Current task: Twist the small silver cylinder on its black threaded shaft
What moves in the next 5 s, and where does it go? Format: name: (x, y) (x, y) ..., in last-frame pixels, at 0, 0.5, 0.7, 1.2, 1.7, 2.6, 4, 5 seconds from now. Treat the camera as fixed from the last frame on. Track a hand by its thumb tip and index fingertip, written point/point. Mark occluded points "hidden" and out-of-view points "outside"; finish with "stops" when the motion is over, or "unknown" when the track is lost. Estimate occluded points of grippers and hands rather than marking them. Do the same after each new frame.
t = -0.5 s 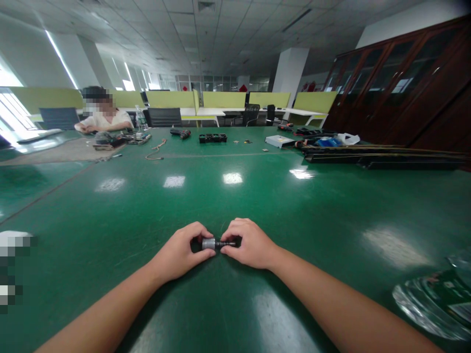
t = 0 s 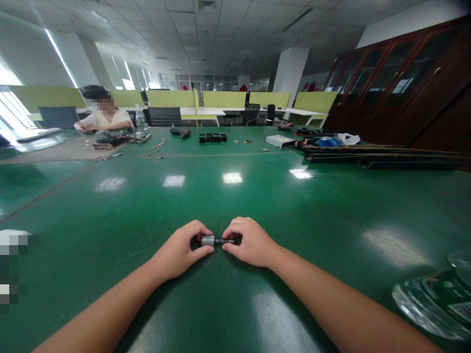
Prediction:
right hand: (225, 247)/(224, 243) (228, 242)/(228, 240) (234, 239)/(233, 237) (229, 242)/(221, 236) (226, 244)/(218, 239) (223, 248)/(218, 243) (225, 247)/(224, 244) (228, 245)/(228, 242)

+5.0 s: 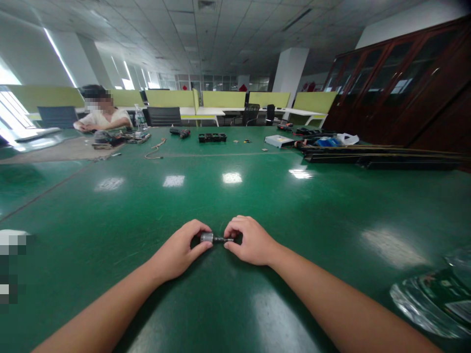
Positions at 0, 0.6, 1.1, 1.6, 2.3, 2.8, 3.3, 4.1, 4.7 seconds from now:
right hand: (227, 245)/(227, 241) (234, 237)/(233, 235) (226, 244)/(217, 236) (222, 248)/(216, 241) (221, 249)/(216, 243) (222, 248)/(218, 244) (223, 249)/(221, 244) (224, 247)/(225, 243) (229, 241)/(229, 239)

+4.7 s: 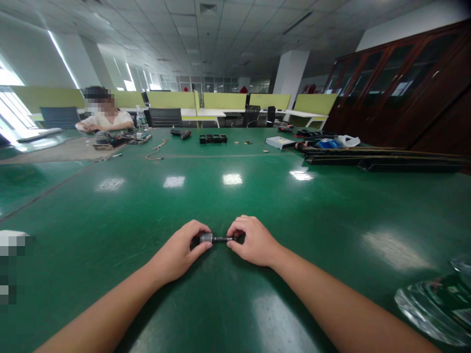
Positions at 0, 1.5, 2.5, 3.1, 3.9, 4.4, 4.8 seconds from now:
right hand: (230, 243)/(230, 241) (222, 249)/(216, 243) (225, 248)/(221, 243) (226, 246)/(225, 243) (235, 241)/(234, 240) (230, 243)/(227, 240) (226, 250)/(217, 239)

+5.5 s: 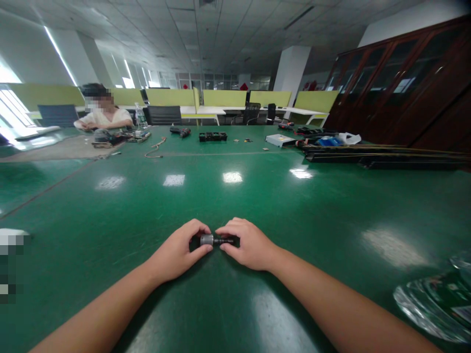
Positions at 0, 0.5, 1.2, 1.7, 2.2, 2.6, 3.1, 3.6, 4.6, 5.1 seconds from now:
right hand: (222, 247)/(216, 239) (221, 247)/(216, 242) (222, 247)/(220, 243) (222, 247)/(222, 243) (223, 245)/(224, 242) (225, 245)/(226, 242) (227, 244)/(228, 242) (229, 242)/(229, 240) (225, 243)/(218, 236) (224, 246)/(218, 242)

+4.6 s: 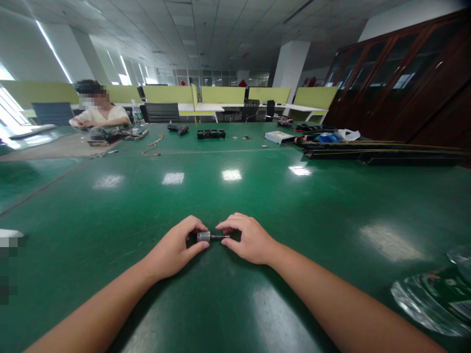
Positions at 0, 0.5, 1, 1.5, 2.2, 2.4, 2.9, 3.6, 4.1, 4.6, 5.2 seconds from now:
right hand: (223, 242)/(216, 234) (222, 245)/(215, 240) (219, 248)/(214, 241) (216, 244)/(213, 242) (217, 249)/(216, 244) (218, 248)/(216, 244) (219, 252)/(218, 244) (223, 244)/(222, 240) (226, 241)/(225, 238) (228, 239)/(227, 238) (234, 237)/(231, 236)

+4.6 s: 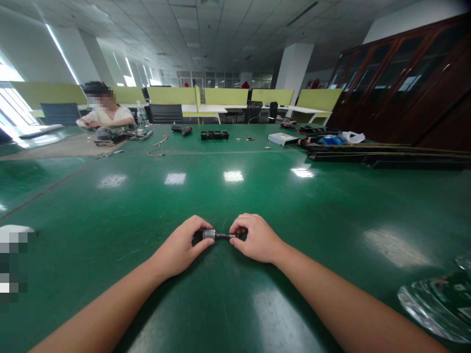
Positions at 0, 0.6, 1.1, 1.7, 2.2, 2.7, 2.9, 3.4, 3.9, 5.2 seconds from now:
right hand: (233, 239)/(232, 238) (239, 237)/(237, 236) (226, 239)/(223, 236) (227, 246)/(223, 242) (225, 248)/(221, 243) (226, 248)/(222, 244) (226, 248)/(223, 245) (223, 249)/(225, 244) (222, 248)/(222, 243) (229, 240)/(228, 237)

